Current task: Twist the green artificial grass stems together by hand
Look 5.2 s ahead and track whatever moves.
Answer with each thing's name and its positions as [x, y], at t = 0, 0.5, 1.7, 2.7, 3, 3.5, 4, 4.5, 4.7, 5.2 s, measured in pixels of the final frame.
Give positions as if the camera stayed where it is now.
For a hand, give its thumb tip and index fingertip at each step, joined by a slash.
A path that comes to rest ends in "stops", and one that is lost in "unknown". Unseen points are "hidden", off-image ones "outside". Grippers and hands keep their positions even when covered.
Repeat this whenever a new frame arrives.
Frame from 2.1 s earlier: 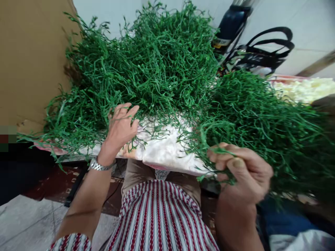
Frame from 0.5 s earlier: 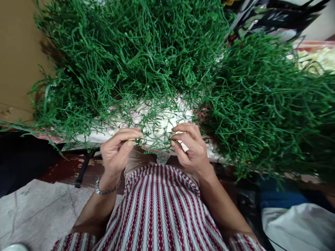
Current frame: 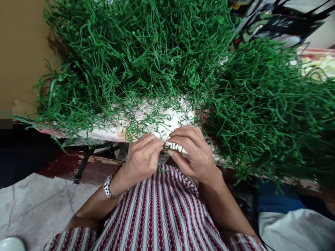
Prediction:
green artificial grass sprig: [166, 146] [162, 145] [167, 155] [168, 147] [170, 147] [169, 147] [161, 164] [170, 150] [169, 158] [169, 150]
left hand: [160, 145]/[166, 148] [157, 142]/[164, 136] [159, 153]/[159, 162] [165, 146]/[166, 147] [165, 145]/[168, 148] [163, 144]/[167, 147] [162, 156]/[159, 163] [166, 147]/[166, 152] [165, 155]/[160, 160] [165, 146]/[161, 151]
right hand: [171, 151]/[169, 143] [169, 147]/[166, 142] [175, 155]/[172, 159] [168, 149]/[169, 148] [169, 149]/[167, 143] [169, 147]/[165, 147] [175, 161]/[171, 165] [164, 151]/[166, 152] [166, 161]/[173, 166] [176, 150]/[179, 157]

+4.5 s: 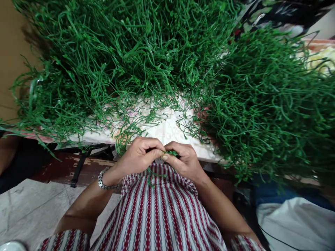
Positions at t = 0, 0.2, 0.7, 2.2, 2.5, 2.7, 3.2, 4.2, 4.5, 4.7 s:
green artificial grass sprig: [167, 154] [167, 163] [166, 155] [194, 148] hidden hidden hidden hidden hidden hidden
green artificial grass sprig: hidden hidden hidden [160, 151] [160, 153] [158, 149] [161, 149] [171, 148] stops
left hand: [163, 151]/[163, 157] [162, 160]/[157, 166] [162, 151]/[157, 156] [157, 133]/[153, 137] [155, 130]/[151, 134] [156, 130]/[154, 134] [161, 132]/[160, 135] [163, 150]/[163, 153] [161, 152]/[164, 155] [161, 153]/[163, 155]
right hand: [161, 156]/[163, 156] [162, 166]/[171, 171] [173, 155]/[177, 161] [183, 146]/[180, 147] unknown

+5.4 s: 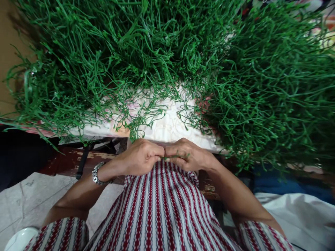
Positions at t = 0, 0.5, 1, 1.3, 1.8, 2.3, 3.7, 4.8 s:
green artificial grass sprig: [169, 158] [169, 179] [149, 147] [164, 134] [165, 133] [167, 137] [167, 163] [163, 152]
left hand: [156, 155]/[154, 164] [147, 168]/[145, 180] [144, 149]/[140, 160] [162, 136]/[159, 143] [164, 141]/[161, 140] [164, 141]/[163, 145] [164, 174]/[155, 174] [163, 155]/[157, 161]
right hand: [167, 158]/[171, 163] [175, 169]/[176, 180] [206, 148]/[200, 151] [170, 138]/[168, 138] [165, 141]/[165, 141] [168, 142]/[165, 137] [170, 168]/[173, 170] [167, 154]/[164, 154]

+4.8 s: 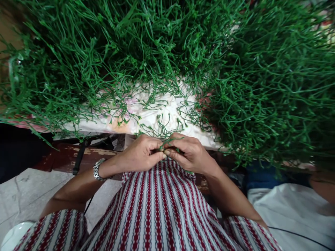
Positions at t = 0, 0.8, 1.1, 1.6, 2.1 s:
green artificial grass sprig: [163, 149] [170, 165] [170, 132] [182, 138] [267, 118]
left hand: [163, 152]/[157, 158] [162, 163]/[149, 163] [168, 136]/[161, 144] [175, 134]/[174, 143] [172, 131]/[169, 138]
right hand: [167, 150]/[164, 150] [178, 161]/[177, 168] [176, 135]/[174, 138] [182, 125]/[181, 134] [276, 117]/[248, 127]

